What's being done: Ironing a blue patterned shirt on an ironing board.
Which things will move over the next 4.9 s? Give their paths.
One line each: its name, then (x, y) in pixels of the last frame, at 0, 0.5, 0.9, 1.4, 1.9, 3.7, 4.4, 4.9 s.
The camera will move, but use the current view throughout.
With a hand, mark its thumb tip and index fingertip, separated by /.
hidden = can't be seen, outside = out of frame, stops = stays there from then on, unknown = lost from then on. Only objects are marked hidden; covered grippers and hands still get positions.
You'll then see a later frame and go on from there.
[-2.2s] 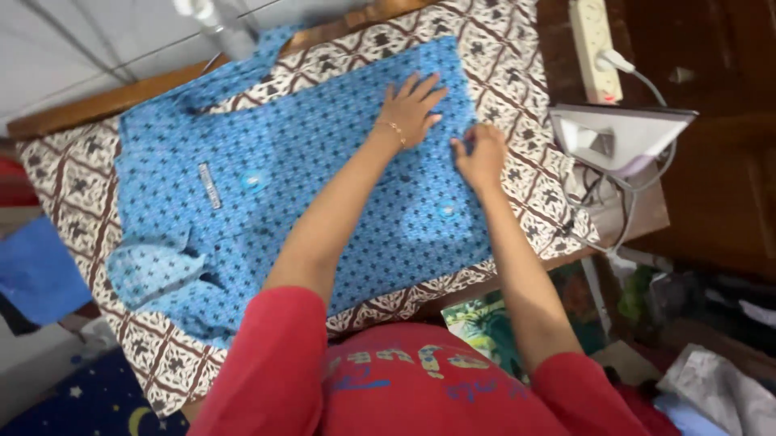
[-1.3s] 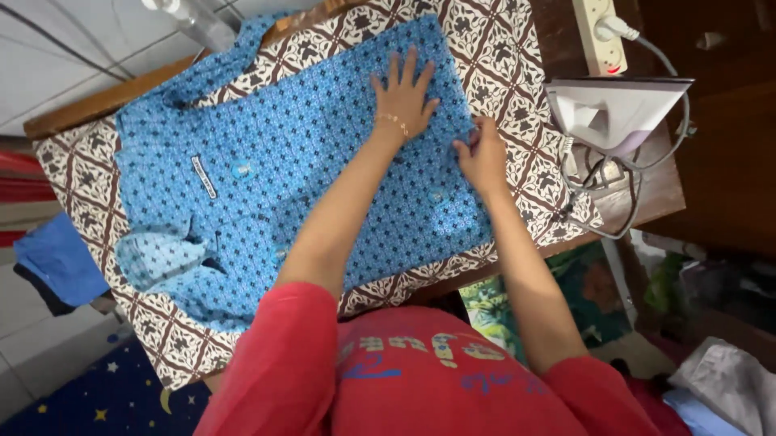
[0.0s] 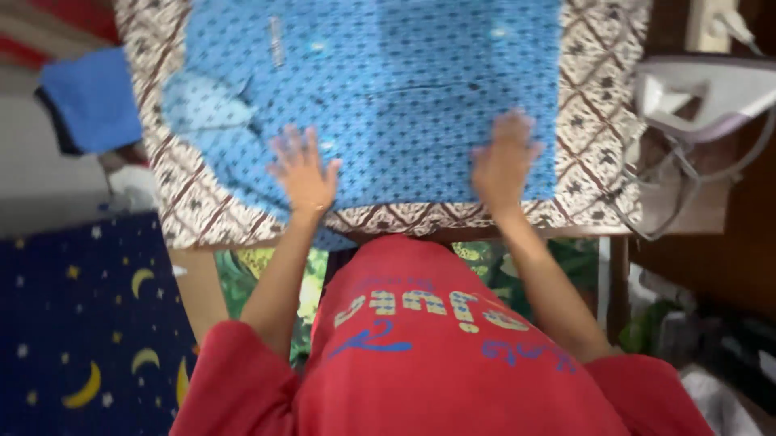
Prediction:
clear spray bottle with white nozzle: hidden hidden hidden hidden hidden hidden (334, 201) (295, 207)
left hand: (339, 159)/(308, 128) (305, 223)/(289, 176) (223, 178)/(197, 161) (242, 155)/(230, 133) (268, 230)/(258, 196) (417, 136)/(420, 90) (253, 209)/(238, 205) (265, 221)/(251, 215)
right hand: (477, 149)/(502, 114) (450, 198)/(430, 164) (486, 207)/(463, 160) (503, 199)/(489, 166) (504, 195)/(484, 171) unknown

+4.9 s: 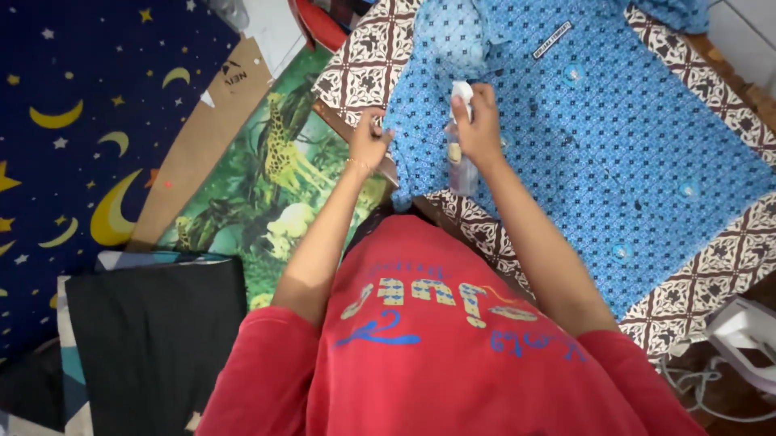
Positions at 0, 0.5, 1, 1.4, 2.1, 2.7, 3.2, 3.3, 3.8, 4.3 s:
clear spray bottle with white nozzle: (461, 148) (467, 185) (509, 193) (540, 211) (552, 266) (569, 303) (595, 319) (587, 329) (697, 238) (660, 235)
left hand: (390, 131)/(385, 117) (363, 129)/(368, 128) (406, 89)/(411, 80) (407, 74)/(422, 45) (433, 84)/(440, 72) (521, 154)/(535, 148) (547, 211)/(577, 183) stops
right hand: (454, 97)/(454, 93) (453, 148)/(455, 137) (514, 157)/(514, 147) (545, 175)/(542, 178) (562, 232)/(560, 231) (583, 266)/(581, 263) (631, 293)/(625, 290) (617, 300)/(613, 296) (756, 214)/(748, 214) (710, 206)/(698, 209)

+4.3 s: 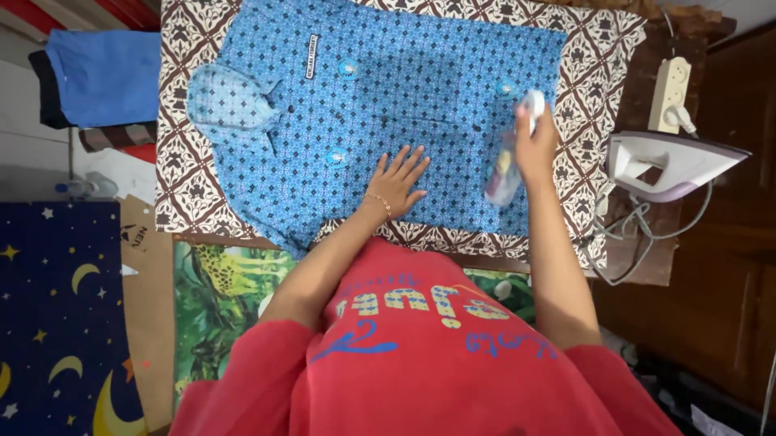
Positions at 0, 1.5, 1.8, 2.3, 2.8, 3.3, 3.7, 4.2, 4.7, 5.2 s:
clear spray bottle with white nozzle: (509, 154) (408, 134) (374, 162) (313, 146) (270, 117) (244, 178) (336, 173) outside outside hidden
left hand: (425, 193)/(427, 158) (326, 159)/(333, 140) (302, 148)/(305, 127) (227, 98)/(209, 68) (215, 96)/(201, 76) (140, 105)/(137, 97) (189, 128)/(175, 113) (227, 150)/(185, 127) (249, 173)/(209, 151) (269, 166)/(231, 143)
right hand: (521, 110)/(520, 114) (406, 83)/(407, 90) (363, 106)/(369, 112) (293, 94)/(305, 106) (239, 63)/(258, 80) (209, 148)/(220, 141) (322, 137)/(333, 133) outside outside (643, 219)/(659, 232)

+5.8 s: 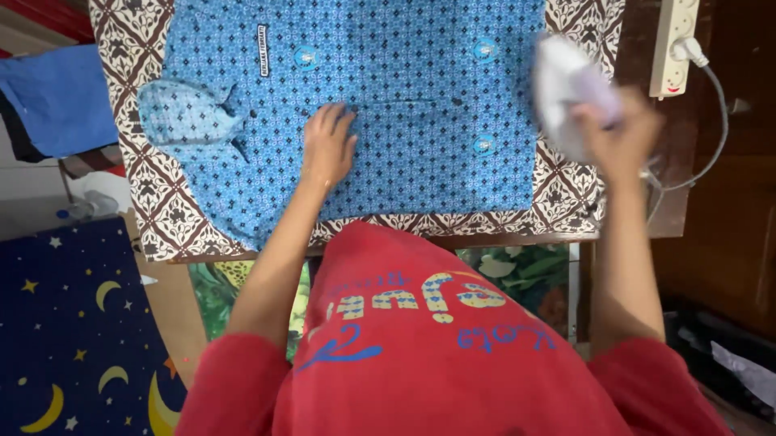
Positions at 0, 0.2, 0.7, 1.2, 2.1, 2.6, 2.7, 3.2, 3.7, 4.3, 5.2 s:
white and purple iron: (576, 97) (468, 163) (538, 133) (464, 158) (488, 134) (450, 167) (433, 192) (495, 180) (316, 198) (444, 168) (450, 140)
left hand: (354, 138)/(350, 114) (369, 109)/(373, 97) (398, 106)/(398, 103) (400, 101)/(399, 95) (394, 192)/(395, 158) (328, 168)/(320, 150) (290, 169)/(279, 154) (218, 196)/(195, 185) (220, 203)/(216, 193) (225, 200)/(220, 191) (196, 191)/(186, 180)
right hand: (576, 110)/(593, 102) (447, 166)/(471, 151) (514, 123)/(544, 115) (442, 170)/(463, 155) (462, 140)/(486, 124) (418, 180)/(448, 163) (404, 207)/(438, 197) (464, 184)/(489, 169) (280, 218)/(303, 198) (412, 171)/(439, 150) (407, 142)/(436, 123)

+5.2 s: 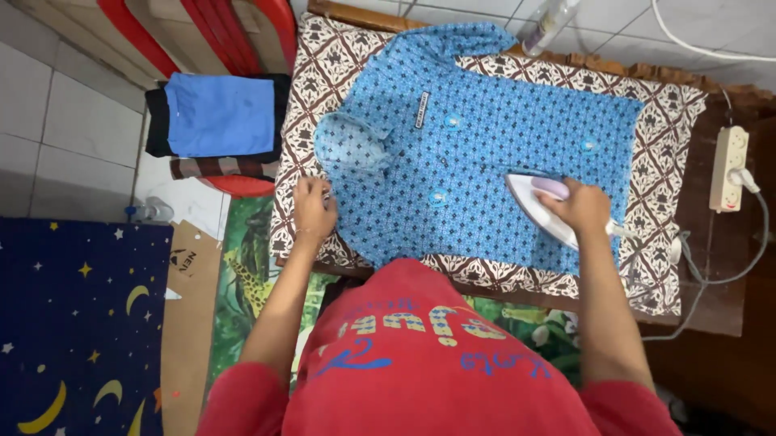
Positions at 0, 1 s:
white and purple iron: (552, 206) (458, 192)
left hand: (334, 201)/(330, 189) (329, 158)/(323, 148)
right hand: (528, 197)/(552, 187) (438, 182)/(459, 170)

